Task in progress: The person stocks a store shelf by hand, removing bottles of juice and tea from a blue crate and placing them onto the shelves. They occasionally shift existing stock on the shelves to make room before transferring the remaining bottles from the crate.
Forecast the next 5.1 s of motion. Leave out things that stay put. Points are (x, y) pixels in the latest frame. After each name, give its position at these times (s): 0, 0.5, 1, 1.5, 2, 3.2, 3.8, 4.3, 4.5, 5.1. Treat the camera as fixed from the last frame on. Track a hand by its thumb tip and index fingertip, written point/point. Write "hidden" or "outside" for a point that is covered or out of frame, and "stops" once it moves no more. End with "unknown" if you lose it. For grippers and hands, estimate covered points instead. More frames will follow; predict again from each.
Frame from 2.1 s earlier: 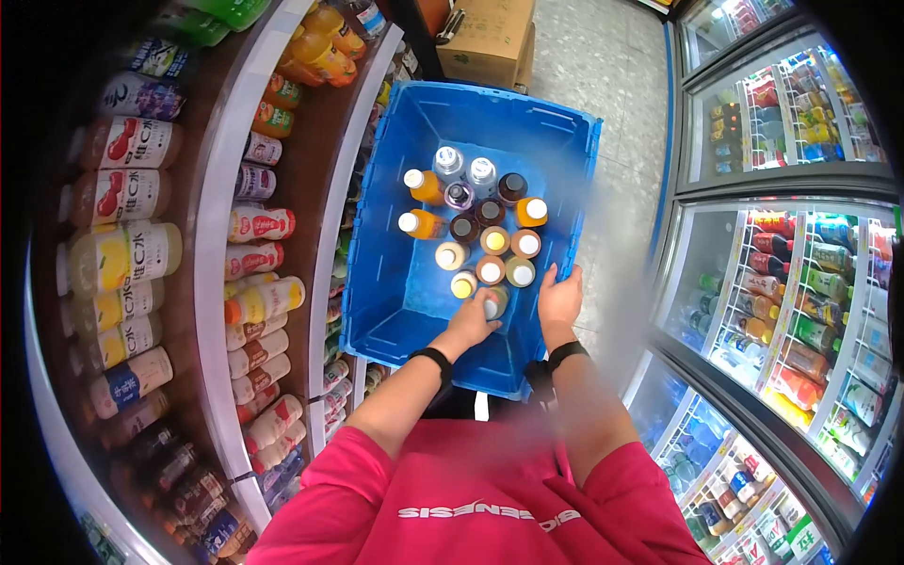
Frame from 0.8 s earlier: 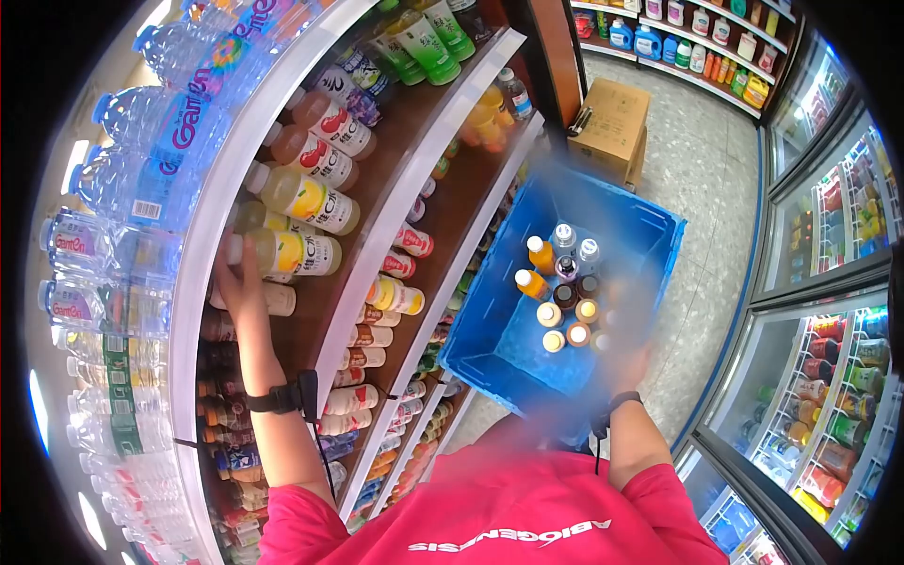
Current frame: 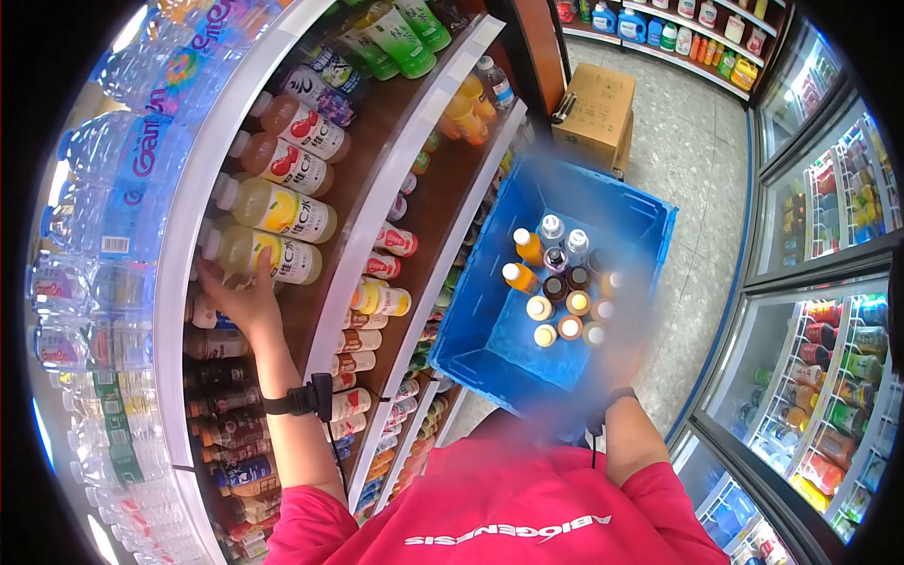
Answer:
lemon drink bottle with white cap: (593, 333) (593, 333) (595, 333) (546, 343) (276, 356) (254, 296) stops
left hand: (268, 249)/(203, 252) (543, 328)/(547, 307) (597, 353)/(597, 330) (530, 372)/(526, 347) (260, 407)/(247, 404) (279, 304)/(244, 305) (284, 311)/(248, 308) (296, 336)/(264, 325) (394, 335)/(379, 314) (531, 354)/(530, 335)

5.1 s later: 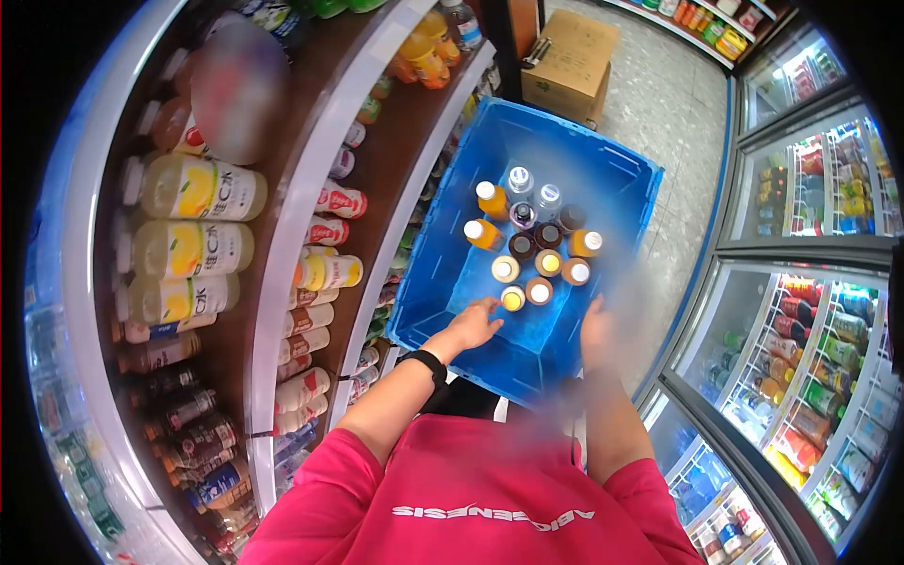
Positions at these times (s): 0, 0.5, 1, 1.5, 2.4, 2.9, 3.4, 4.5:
cream milk tea bottle with white cap: (506, 268) (507, 269) (481, 268) (233, 413) (181, 374) (177, 363) (179, 380) (179, 380)
milk tea bottle with blue label and gold cap: (513, 298) (513, 298) (513, 298) (513, 298) (513, 298) (513, 298) (513, 298) (485, 308)
left hand: (500, 323)/(498, 302) (514, 277)/(499, 251) (470, 270)/(460, 262) (206, 461)/(191, 452) (186, 367)/(152, 379) (185, 357)/(160, 359) (240, 362)/(205, 366) (474, 328)/(464, 311)

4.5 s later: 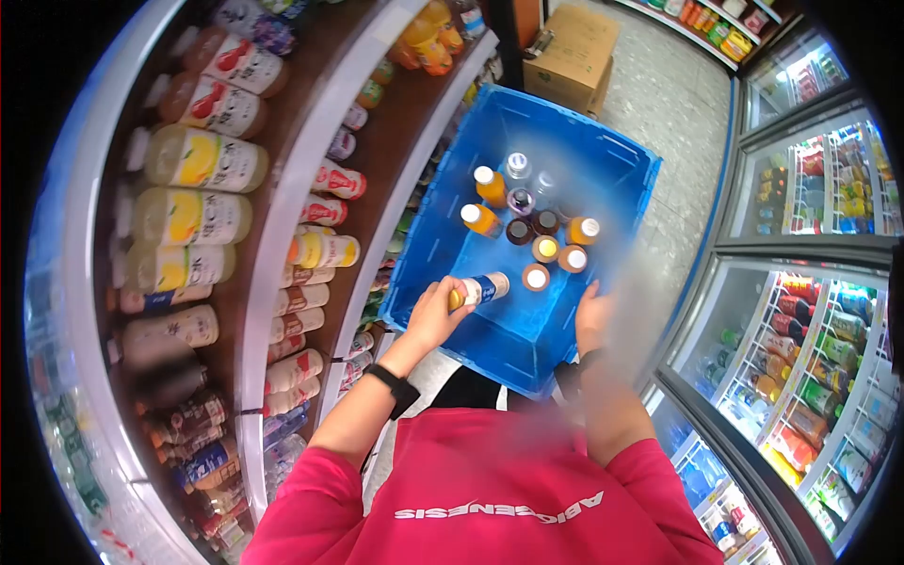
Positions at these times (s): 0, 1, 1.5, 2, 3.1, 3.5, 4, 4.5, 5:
milk tea bottle with blue label and gold cap: (480, 290) (177, 342) (173, 319) (172, 308) stops
left hand: (468, 309)/(458, 291) (135, 366)/(115, 359) (151, 323)/(109, 326) (176, 312)/(111, 325) (190, 333)/(171, 333) (222, 345)/(182, 357) (452, 284)/(451, 267) (482, 229)/(468, 198) (480, 226)/(473, 207)

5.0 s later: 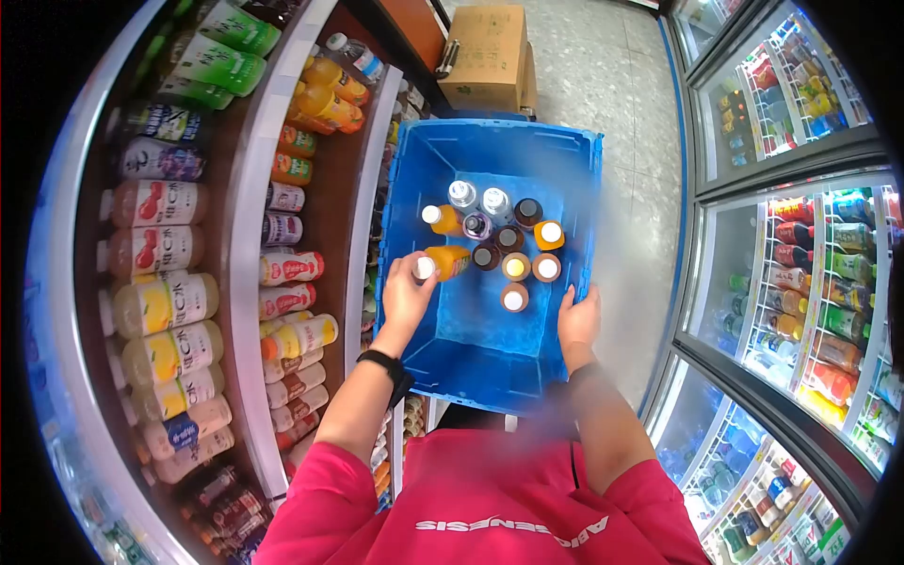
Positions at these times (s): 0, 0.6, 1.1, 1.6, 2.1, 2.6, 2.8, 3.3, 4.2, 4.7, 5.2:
orange juice bottle with white cap: (444, 263) (320, 194) (318, 166) (313, 170) (307, 146) (309, 134) stops
orange juice bottle with white cap: (444, 219) (444, 219) (444, 219) (444, 219) (444, 219) (444, 219) (447, 218) (423, 220) (312, 193) (311, 189) (307, 170)
left hand: (434, 272)/(422, 256) (317, 215)/(292, 206) (293, 150)/(273, 157) (336, 172)/(287, 192) (326, 157)/(304, 160) (381, 160)/(366, 147) (440, 220)/(438, 197) (402, 230)/(400, 208) (289, 193)/(270, 185) (342, 202)/(298, 208) (318, 166)/(297, 176)

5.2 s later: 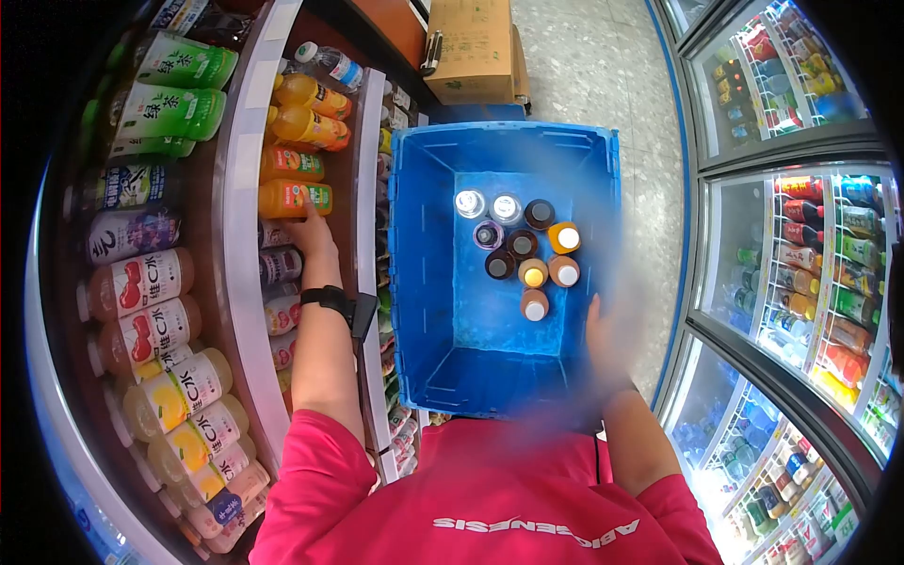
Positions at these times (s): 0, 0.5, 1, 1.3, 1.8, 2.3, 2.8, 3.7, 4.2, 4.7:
orange juice bottle with white cap: (564, 237) (564, 237) (567, 238) (555, 237) (330, 215) (311, 185) (309, 183) (309, 165) stops
left hand: (307, 195)/(286, 207) (404, 195)/(381, 188) (568, 251)/(566, 228) (545, 252)/(540, 225) (327, 232)/(290, 214) (284, 175)/(258, 175) (346, 198)/(309, 200) (467, 240)/(467, 218) (507, 228)/(502, 195) (513, 216)/(508, 194)

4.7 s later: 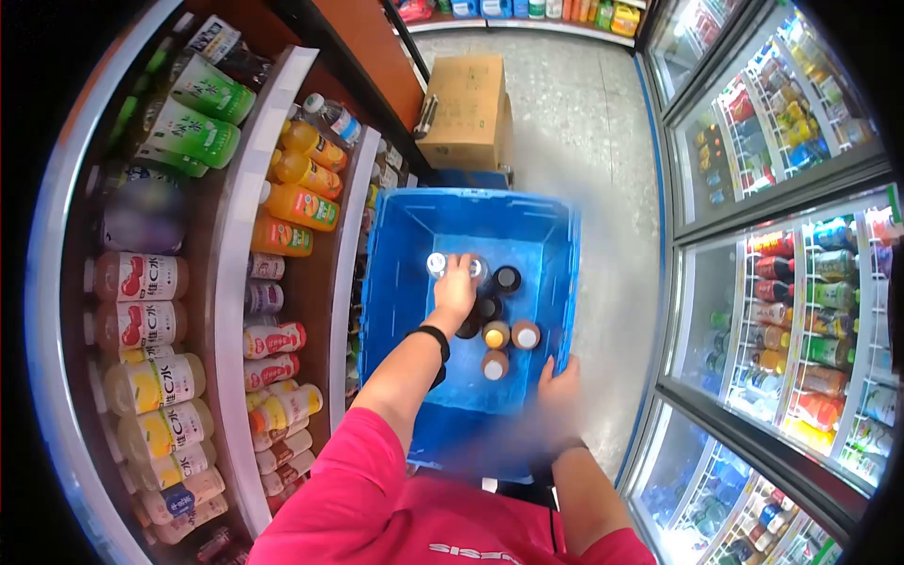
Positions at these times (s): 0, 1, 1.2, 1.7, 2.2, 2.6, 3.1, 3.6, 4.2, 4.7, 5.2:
clear drink bottle with blue label: (475, 268) (118, 256) (124, 243) (163, 181) (146, 182) (158, 179) (150, 183) (150, 183) (150, 183) (150, 183) hidden
clear drink bottle with blue label: (438, 266) (438, 266) (438, 266) (438, 266) (438, 266) (438, 266) (438, 266) (449, 267) (342, 226) (133, 239) (159, 179)
left hand: (478, 278)/(475, 258) (116, 283)/(79, 266) (107, 257)/(77, 245) (138, 191)/(107, 184) (203, 199)/(177, 177) (210, 195)/(194, 185) (398, 236)/(398, 215) (450, 267)/(437, 253) (318, 253)/(294, 222) (113, 267)/(90, 250) (104, 174)/(97, 174)

